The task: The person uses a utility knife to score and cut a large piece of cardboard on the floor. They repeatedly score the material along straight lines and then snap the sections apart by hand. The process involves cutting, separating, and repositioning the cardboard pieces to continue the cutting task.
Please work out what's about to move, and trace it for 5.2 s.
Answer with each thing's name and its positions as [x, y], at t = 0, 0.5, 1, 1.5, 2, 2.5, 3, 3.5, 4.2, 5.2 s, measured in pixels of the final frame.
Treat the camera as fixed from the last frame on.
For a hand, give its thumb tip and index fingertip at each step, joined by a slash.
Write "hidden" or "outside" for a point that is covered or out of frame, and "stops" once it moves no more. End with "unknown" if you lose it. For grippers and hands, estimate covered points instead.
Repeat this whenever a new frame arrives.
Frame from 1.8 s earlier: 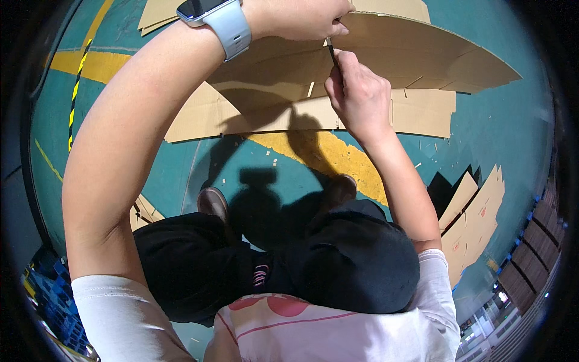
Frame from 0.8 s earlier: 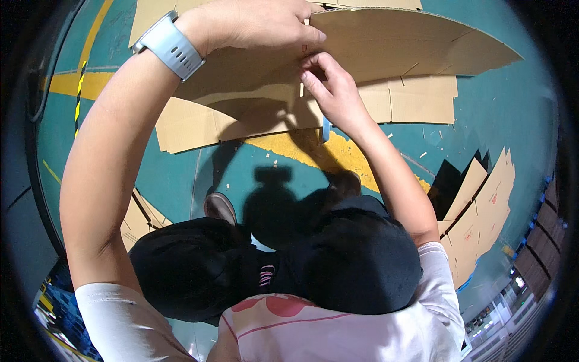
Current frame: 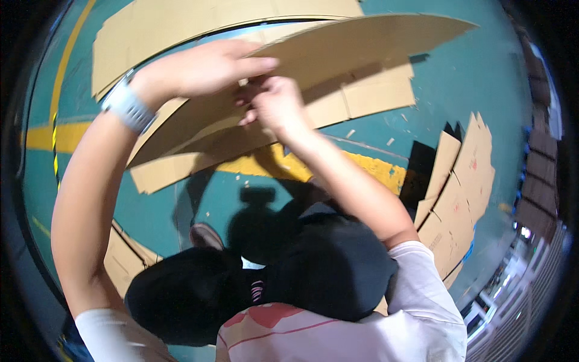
left hand: [269, 68]/[263, 65] [151, 147]/[152, 119] [315, 27]/[300, 28] [302, 36]/[309, 19] [309, 33]/[320, 25] [310, 35]/[321, 27] [291, 35]/[299, 25] [328, 36]/[306, 24] [334, 38]/[333, 24] [321, 37]/[310, 27]
right hand: [246, 91]/[239, 95] [261, 122]/[259, 119] [289, 59]/[300, 52] [302, 41]/[299, 54] [294, 46]/[293, 57] [299, 47]/[289, 55] [240, 107]/[254, 107] [304, 48]/[315, 44] [318, 43]/[308, 50] [262, 121]/[272, 119]

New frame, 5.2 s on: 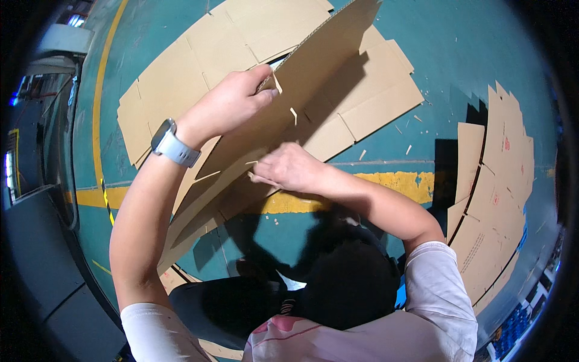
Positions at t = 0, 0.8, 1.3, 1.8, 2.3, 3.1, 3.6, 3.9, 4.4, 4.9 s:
utility knife: hidden [297, 174] [300, 173] [299, 178] [321, 150] [390, 59] [382, 50] [373, 45] [368, 46] [378, 58]
slotted flat cardboard sheet: [262, 131] [205, 69] stops
slotted flat cardboard sheet: [335, 118] [335, 118] [275, 122] [275, 121] [260, 123] [424, 70] [341, 83] [338, 81] [318, 86] [312, 87]
left hand: [272, 94]/[263, 86] [193, 82]/[193, 76] [241, 131]/[223, 104] [231, 123]/[212, 105] [154, 224]/[149, 207] [247, 118]/[248, 106] [310, 54]/[303, 43] [315, 51]/[305, 41] stops
right hand: [258, 178]/[267, 173] [298, 173]/[309, 166] [305, 179]/[308, 173] [304, 182]/[309, 178] [323, 162]/[327, 160] [386, 72]/[391, 63] [375, 56]/[380, 53] [366, 50]/[371, 48] [365, 55]/[371, 54] [379, 67]/[382, 64]

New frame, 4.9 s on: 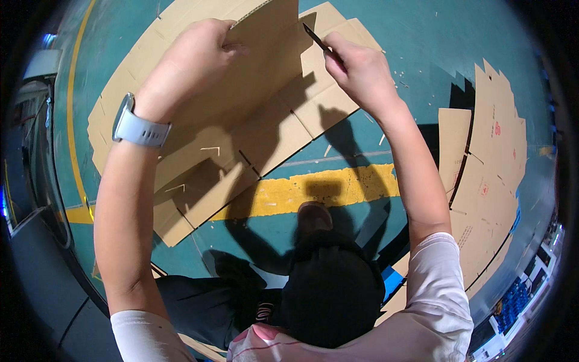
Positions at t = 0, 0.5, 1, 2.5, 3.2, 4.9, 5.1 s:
utility knife: [321, 43] [320, 22] [319, 19] [304, 31] [309, 25] [201, 119] [202, 120]
slotted flat cardboard sheet: [217, 109] [222, 105] [222, 104] [223, 101] [226, 102] [178, 154] [176, 159]
left hand: [241, 48]/[232, 35] [241, 50]/[231, 38] [237, 49]/[227, 38] [241, 48]/[232, 33] [241, 47]/[231, 34] [179, 102]/[174, 94] [175, 107]/[179, 99]
right hand: [328, 54]/[331, 49] [321, 19]/[320, 20] [319, 14]/[318, 18] [306, 29]/[305, 32] [306, 25]/[306, 28] [213, 131]/[214, 131] [210, 130]/[211, 128]

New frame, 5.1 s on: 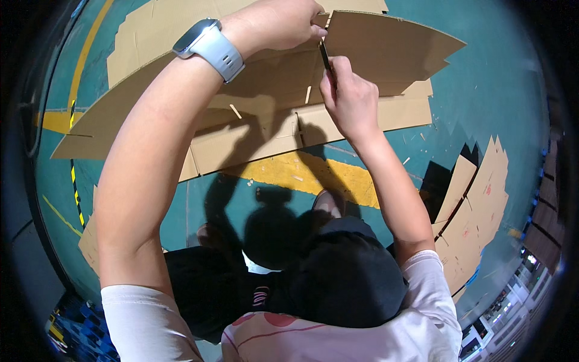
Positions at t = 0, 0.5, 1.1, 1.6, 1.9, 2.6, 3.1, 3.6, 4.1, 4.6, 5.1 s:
utility knife: [326, 60] [323, 64] [329, 55] [330, 66] [344, 124] [297, 69] [298, 73] [304, 68] [305, 74] [325, 135] [238, 114]
slotted flat cardboard sheet: [271, 77] [268, 79] [268, 81] [268, 81] [266, 75] [257, 89] [253, 94] [256, 95] [256, 96] [244, 86] [255, 80]
left hand: [322, 32]/[319, 29] [323, 29]/[315, 29] [324, 33]/[315, 32] [327, 31]/[316, 29] [223, 59]/[208, 54] [299, 38]/[288, 40] [299, 39]/[289, 41] [300, 43]/[289, 44] [302, 39]/[290, 41] [161, 102]/[156, 94] [224, 63]/[206, 67]
right hand: [324, 73]/[333, 72] [321, 78]/[329, 76] [328, 68]/[336, 66] [329, 84]/[336, 78] [342, 134]/[345, 129] [298, 83]/[308, 81] [299, 90]/[307, 86] [307, 83]/[312, 76] [307, 94]/[316, 90] [329, 147]/[333, 144] [255, 128]/[254, 123]

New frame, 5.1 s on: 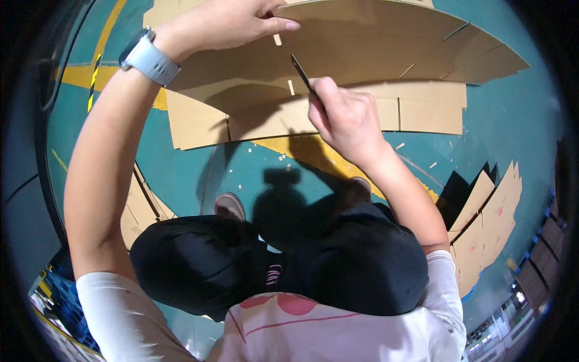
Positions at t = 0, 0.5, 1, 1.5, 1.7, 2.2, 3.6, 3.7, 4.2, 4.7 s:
utility knife: [305, 79] [305, 57] [310, 68] [316, 58] [317, 61] [324, 110] [329, 117] stops
slotted flat cardboard sheet: [330, 50] [294, 68] [298, 68] [303, 70] [305, 72] [317, 66] [350, 69] [357, 66] [341, 62] [334, 67]
left hand: [305, 25]/[279, 25] [320, 24]/[298, 24] [321, 25]/[306, 23] [327, 26]/[312, 28] [324, 27]/[311, 27] [331, 28]/[319, 27] [360, 59]/[332, 55] [353, 56]/[332, 53] [208, 119]/[210, 92] [384, 39]/[351, 40]
right hand: [317, 98]/[320, 91] [307, 69]/[309, 61] [313, 90]/[318, 85] [319, 72]/[320, 65] [321, 81]/[322, 74] [331, 114]/[338, 108] [308, 66]/[299, 76] [303, 64]/[296, 71] [328, 99]/[334, 101] [352, 61]/[365, 56]

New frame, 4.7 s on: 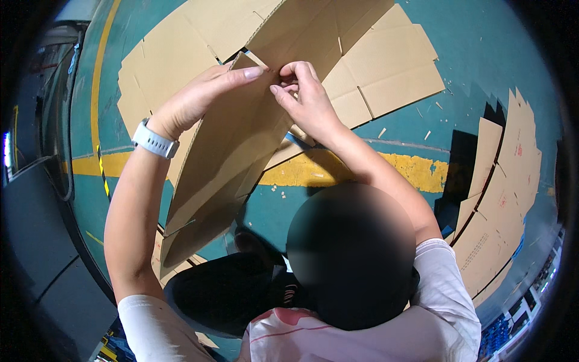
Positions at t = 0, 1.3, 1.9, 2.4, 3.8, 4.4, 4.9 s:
slotted flat cardboard sheet: [253, 109] [243, 82] [235, 94] [231, 101] [168, 58] [218, 19] [218, 19]
slotted flat cardboard sheet: [348, 95] [348, 95] [348, 95] [348, 95] [348, 95] [298, 93] [301, 94]
left hand: [258, 69]/[257, 73] [185, 153]/[190, 127] [231, 85]/[245, 64] [224, 80]/[243, 60] [101, 8]/[103, 3] [227, 88]/[213, 79] [240, 84]/[223, 70]
right hand: [273, 88]/[285, 74] [246, 117]/[263, 113] [261, 82]/[271, 64] [251, 69]/[265, 63] [314, 147]/[319, 143] [300, 143]/[301, 139] [303, 145]/[307, 140]

